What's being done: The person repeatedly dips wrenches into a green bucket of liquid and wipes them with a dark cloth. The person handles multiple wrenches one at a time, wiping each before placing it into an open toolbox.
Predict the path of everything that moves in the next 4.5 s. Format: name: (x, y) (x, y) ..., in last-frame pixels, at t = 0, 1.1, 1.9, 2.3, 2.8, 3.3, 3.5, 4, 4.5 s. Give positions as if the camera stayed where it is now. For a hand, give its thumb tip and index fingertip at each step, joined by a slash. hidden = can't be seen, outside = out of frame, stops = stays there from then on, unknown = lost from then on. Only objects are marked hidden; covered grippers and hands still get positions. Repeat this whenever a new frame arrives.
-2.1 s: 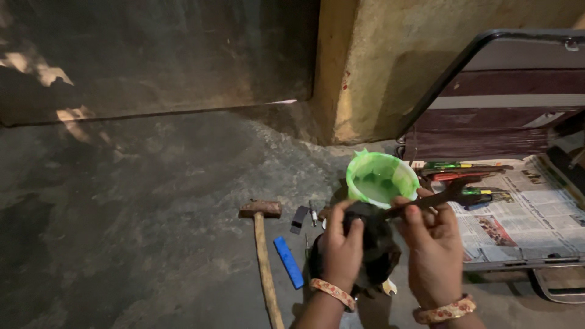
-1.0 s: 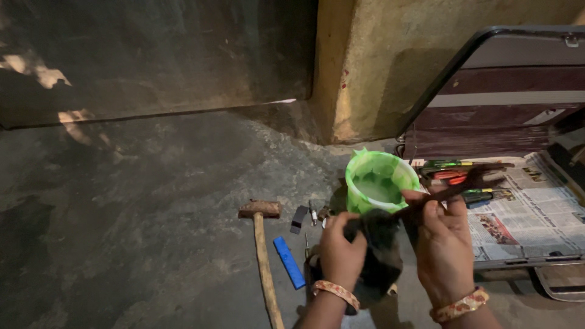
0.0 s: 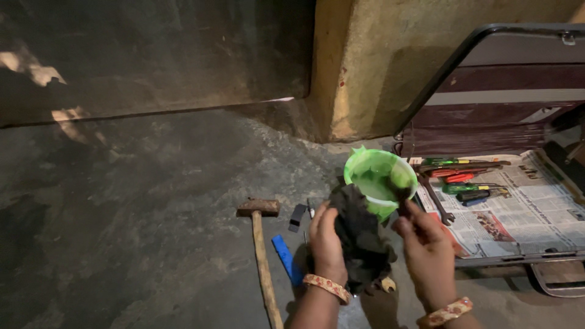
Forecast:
large rusty open-end wrench: (404, 207) (370, 238) (376, 234) (378, 236) (368, 238) (366, 241) (373, 241) (371, 239) (368, 237)
dark cloth: (361, 239) (354, 249) (357, 243) (359, 241) (353, 242) (351, 243) (348, 238) (356, 246) (350, 242)
left hand: (330, 211)/(341, 202) (335, 208)/(328, 205) (345, 208)/(334, 201) (360, 207)/(356, 201) (339, 199)/(345, 200) (331, 196)/(327, 192) (314, 194)/(319, 192) (354, 208)/(350, 197) (327, 198)/(326, 193)
right hand: (400, 220)/(404, 200) (373, 253)/(375, 230) (373, 248)/(388, 229) (374, 244)/(380, 227) (369, 249)/(369, 233) (372, 254)/(372, 243) (380, 255)/(379, 249) (381, 256)/(378, 242) (372, 247)/(372, 237)

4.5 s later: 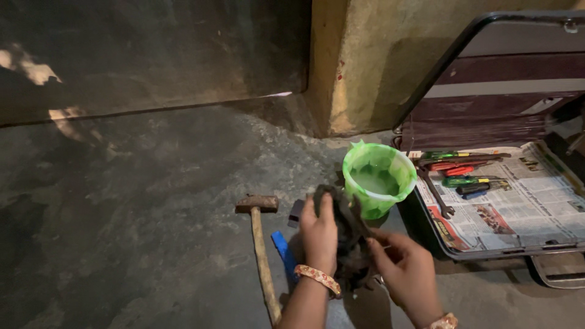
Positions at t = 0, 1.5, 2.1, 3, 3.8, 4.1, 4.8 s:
large rusty open-end wrench: (366, 232) (424, 212) (444, 216) (498, 213) (464, 180) (454, 180) (435, 184)
dark cloth: (348, 238) (361, 241) (333, 260) (378, 253) stops
left hand: (324, 194)/(323, 189) (366, 206)/(366, 202) (402, 230)/(388, 206) (464, 246)/(454, 238) (453, 202)/(441, 200) (446, 200)/(439, 199) (435, 205)/(430, 206)
right hand: (370, 243)/(369, 232) (426, 216)/(431, 214) (434, 222)/(436, 221) (475, 233)/(458, 213) (453, 203)/(447, 196) (443, 208)/(441, 200) (435, 214)/(430, 210)

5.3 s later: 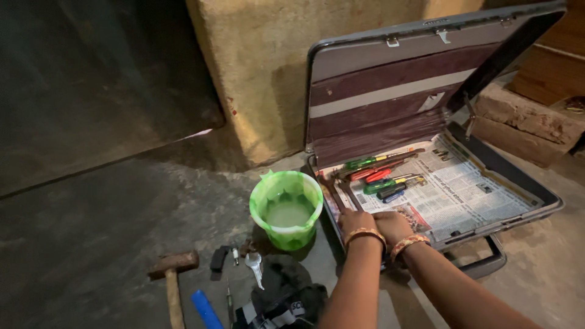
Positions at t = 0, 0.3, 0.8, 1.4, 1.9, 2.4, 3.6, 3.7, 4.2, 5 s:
dark cloth: (285, 293) (285, 293) (285, 293) (285, 293) (285, 293) (276, 317) (326, 287) (329, 286) (319, 280) (319, 280)
silver open-end wrench: (257, 272) (257, 272) (257, 272) (257, 272) (257, 272) (257, 272) (257, 274) (255, 272) (246, 248) (257, 246)
left hand: (367, 223)/(361, 222) (367, 209)/(366, 205) (345, 209)/(342, 188) (278, 253)/(275, 218) (258, 294)/(255, 265) (265, 278)/(252, 274) (270, 281)/(253, 282) (268, 277)/(255, 282) (260, 257)/(243, 254) (256, 267)/(243, 258)
right hand: (370, 223)/(370, 219) (372, 214)/(372, 210) (347, 208)/(348, 198) (285, 245)/(279, 228) (263, 295)/(257, 269) (284, 293)/(272, 266) (283, 294)/(270, 276) (281, 291)/(269, 275) (273, 263)/(269, 248) (266, 240)/(269, 243)

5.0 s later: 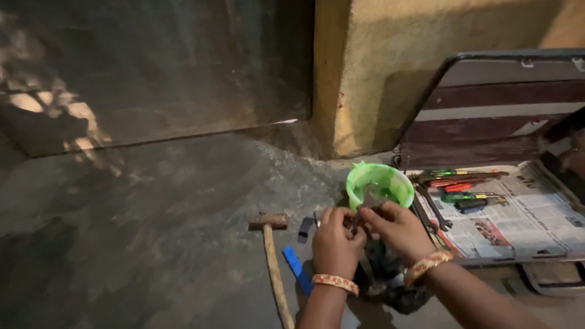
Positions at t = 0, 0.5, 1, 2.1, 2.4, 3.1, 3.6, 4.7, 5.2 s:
silver open-end wrench: (364, 210) (371, 227) (465, 209) (404, 175) (397, 171) hidden hidden hidden hidden
left hand: (360, 227)/(350, 217) (361, 236)/(356, 220) (423, 206)/(423, 202) (385, 179)/(388, 180) (379, 194)/(378, 191) (375, 189)/(368, 185) (383, 157)/(376, 156) (381, 147)/(378, 151) (382, 155)/(380, 152)
right hand: (365, 210)/(362, 215) (378, 207)/(368, 204) (455, 207)/(437, 197) (410, 178)/(391, 177) (392, 189)/(380, 184) (388, 195)/(381, 185) (377, 191)/(380, 185) (380, 199)/(372, 188) (377, 175)/(377, 172)

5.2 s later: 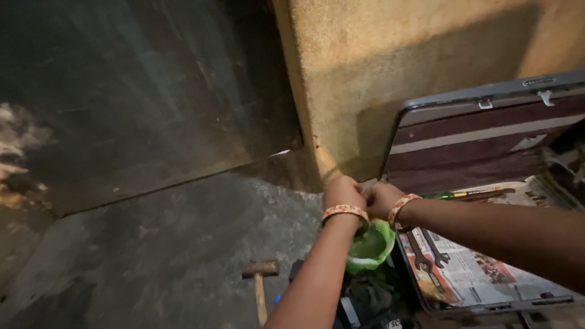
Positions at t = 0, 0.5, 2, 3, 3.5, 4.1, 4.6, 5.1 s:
dark cloth: (373, 297) (373, 297) (373, 297) (382, 302) (374, 295) (365, 287) (353, 255) (348, 250)
silver open-end wrench: hidden (355, 209) (361, 214) (366, 226) (360, 205) (360, 215) (357, 223) (353, 224)
left hand: (361, 198)/(359, 195) (360, 223)/(354, 215) (355, 228)/(347, 228) (375, 283)/(356, 291) (362, 273)/(351, 278) (337, 244)/(332, 251) (352, 227)/(349, 214) (335, 215)/(325, 206)
right hand: (361, 215)/(363, 211) (359, 195)/(354, 192) (372, 205)/(371, 198) (377, 213)/(378, 214) (379, 205)/(374, 201) (374, 208)/(371, 206) (362, 218)/(356, 221) (363, 223)/(353, 220)

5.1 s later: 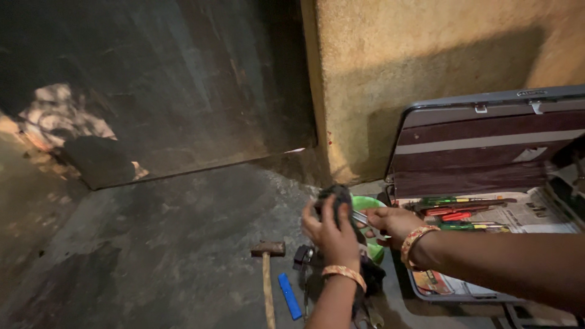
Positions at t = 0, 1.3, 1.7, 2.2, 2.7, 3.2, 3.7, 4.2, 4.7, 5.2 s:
dark cloth: (352, 239) (352, 253) (336, 232) (345, 248) (348, 241) (349, 241) (354, 234) (354, 232) (357, 240) (359, 244)
silver open-end wrench: (358, 218) (326, 204) (322, 200) (317, 204) (328, 219) (333, 208) (338, 196) (350, 204) (344, 216) (351, 218)
left hand: (342, 205)/(334, 198) (336, 208)/(334, 217) (325, 212)/(322, 211) (311, 214)/(308, 214) (322, 227)/(318, 225) (334, 230)/(323, 226) (338, 214)/(323, 211) (342, 233)/(328, 229) (326, 229)/(328, 232) (333, 228)/(340, 224)
right hand: (368, 217)/(359, 214) (347, 229)/(343, 222) (354, 219)/(356, 206) (348, 226)/(343, 210) (350, 200)/(333, 190) (333, 208)/(341, 200) (344, 191)/(345, 191) (360, 179)/(356, 179) (359, 187)/(357, 186) (364, 176)/(357, 180)

